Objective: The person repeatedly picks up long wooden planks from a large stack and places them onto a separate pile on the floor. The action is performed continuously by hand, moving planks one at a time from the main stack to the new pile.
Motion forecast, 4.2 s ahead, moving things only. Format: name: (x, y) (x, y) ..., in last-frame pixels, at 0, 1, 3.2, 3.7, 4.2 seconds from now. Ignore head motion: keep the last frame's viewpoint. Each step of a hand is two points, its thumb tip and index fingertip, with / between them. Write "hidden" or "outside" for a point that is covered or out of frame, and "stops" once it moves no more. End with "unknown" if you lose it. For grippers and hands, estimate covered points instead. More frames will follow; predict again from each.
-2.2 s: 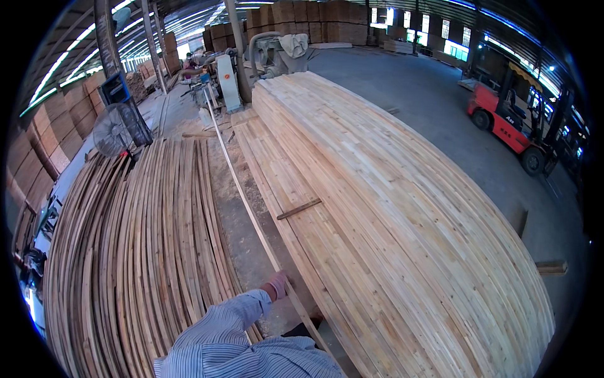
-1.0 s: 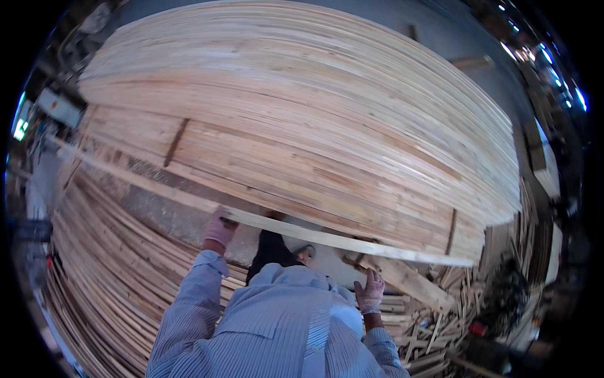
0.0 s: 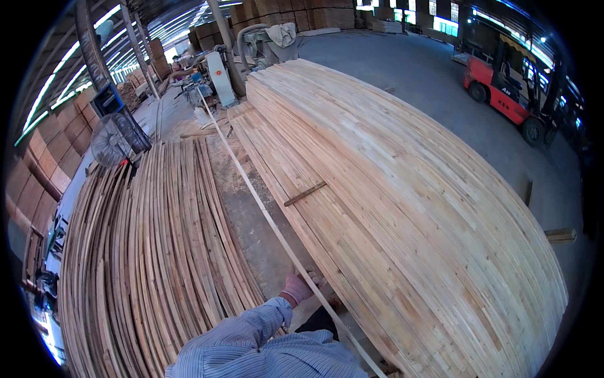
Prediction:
long wooden plank: (276, 232) (264, 213) (254, 142) hidden hidden
long wooden plank: hidden hidden (428, 257) (395, 332) (374, 370)
left hand: (293, 262)/(310, 268) (286, 232)/(294, 235) (283, 269)/(282, 274) (340, 261)/(340, 272) (337, 268)/(339, 277)
right hand: outside outside (438, 265)/(439, 264) (383, 311)/(384, 313) outside

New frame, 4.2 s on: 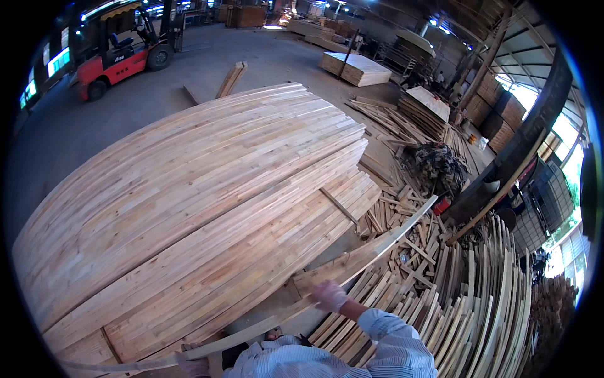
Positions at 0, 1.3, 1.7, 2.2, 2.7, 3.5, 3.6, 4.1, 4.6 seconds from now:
long wooden plank: (283, 317) hidden hidden hidden outside outside hidden hidden hidden
left hand: (175, 348)/(184, 348) (177, 374)/(178, 370) (193, 367)/(195, 356) outside/(177, 375) outside outside/(183, 373) (180, 375)/(181, 368) (207, 369)/(207, 360) (180, 376)/(183, 372)
right hand: (313, 304)/(308, 293) (309, 294)/(305, 288) (241, 340)/(242, 332) (271, 331)/(262, 318) (275, 320)/(268, 313) (277, 322)/(267, 310) (288, 311)/(282, 299) (293, 305)/(289, 301) (328, 268)/(328, 260)

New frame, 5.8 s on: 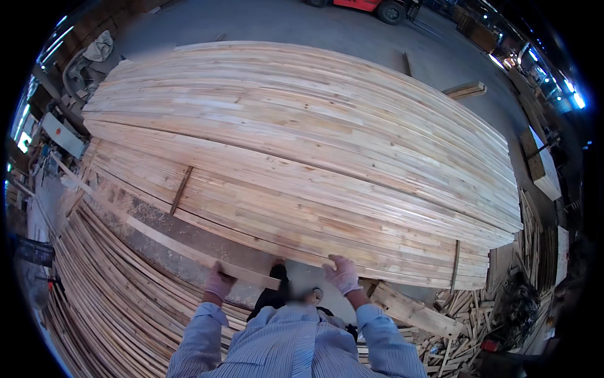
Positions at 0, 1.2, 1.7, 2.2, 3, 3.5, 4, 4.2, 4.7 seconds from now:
long wooden plank: (151, 232) (46, 187) (46, 187) (46, 187) hidden hidden hidden hidden hidden
long wooden plank: hidden (339, 181) (162, 230) (137, 271) (117, 289) (120, 281) (127, 279) (126, 280) (118, 293)
left hand: (216, 261)/(225, 260) (234, 262)/(239, 262) (239, 247)/(254, 244) (229, 259)/(253, 255) (183, 259)/(202, 257) (206, 267)/(226, 264) (241, 271)/(256, 268) (237, 270)/(252, 270) (237, 270)/(246, 276)
right hand: (324, 267)/(330, 255) (341, 221)/(345, 221) (347, 303)/(353, 285) (405, 318)/(411, 309) (396, 311)/(400, 302) (352, 306)/(358, 297) (315, 304)/(318, 290) (321, 305)/(322, 291) (390, 306)/(392, 302)

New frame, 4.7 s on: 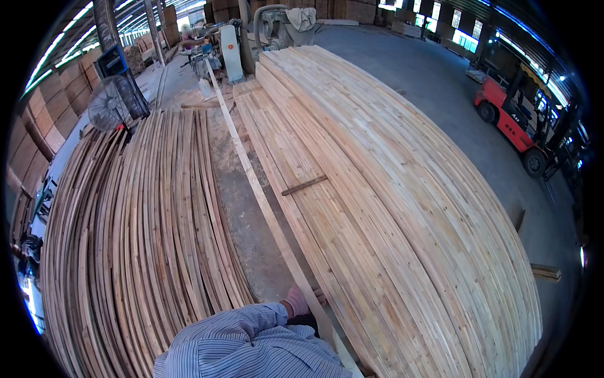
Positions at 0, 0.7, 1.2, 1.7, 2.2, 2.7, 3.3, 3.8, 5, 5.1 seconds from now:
long wooden plank: (272, 219) (258, 201) (264, 197) (266, 196) (263, 172) (246, 90) (246, 90) (246, 90) hidden hidden
long wooden plank: hidden hidden hidden hidden hidden (391, 231) (355, 212) (314, 221) (261, 207) (257, 207)
left hand: (307, 279)/(310, 289) (278, 226)/(294, 235) (304, 267)/(317, 275) (309, 279)/(314, 285) (272, 233)/(285, 240) (248, 275)/(248, 281) (301, 266)/(302, 272) (344, 288)/(343, 293) (284, 244)/(288, 248) (275, 237)/(280, 242)
right hand: outside outside (353, 358)/(359, 363) (344, 325)/(355, 321) (390, 329)/(398, 328) (422, 293)/(433, 287) (409, 315)/(416, 312) (350, 347)/(359, 340) outside outside

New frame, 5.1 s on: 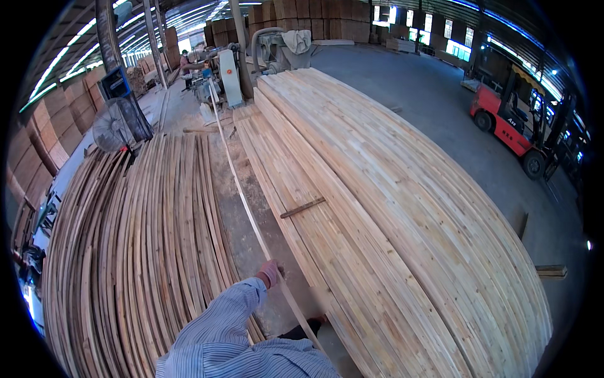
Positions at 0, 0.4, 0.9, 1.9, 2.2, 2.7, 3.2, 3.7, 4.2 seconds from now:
long wooden plank: (257, 230) (262, 234) (274, 252) (256, 246) (246, 238) (234, 231) (250, 227) (286, 238) (261, 200)
left hand: (274, 258)/(279, 262) (299, 297)/(304, 299) (299, 286)/(300, 291) (285, 280)/(298, 288) (279, 277)/(300, 287) (275, 266)/(302, 275) (291, 271)/(306, 276) (323, 326)/(328, 331) (273, 246)/(281, 253)
right hand: outside (340, 370)/(345, 365) (344, 368)/(355, 364) outside outside outside outside (335, 346)/(343, 345) (380, 339)/(390, 337)

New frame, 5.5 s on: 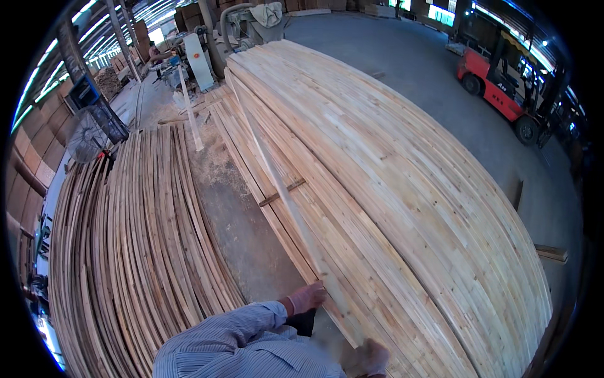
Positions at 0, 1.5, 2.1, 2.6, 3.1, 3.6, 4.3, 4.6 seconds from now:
long wooden plank: (297, 219) (232, 234) (230, 233) (240, 241) (233, 240) (235, 226) (240, 223) (247, 223)
left hand: (319, 284)/(323, 288) (261, 261)/(267, 266) (271, 295)/(287, 298) (268, 287)/(285, 290) (267, 282)/(280, 283) (277, 283)/(284, 284) (306, 320)/(316, 322) (313, 304)/(319, 308)
right hand: (359, 347)/(366, 346) outside (323, 366)/(327, 360) outside outside outside (354, 372)/(360, 377) (324, 334)/(338, 327)

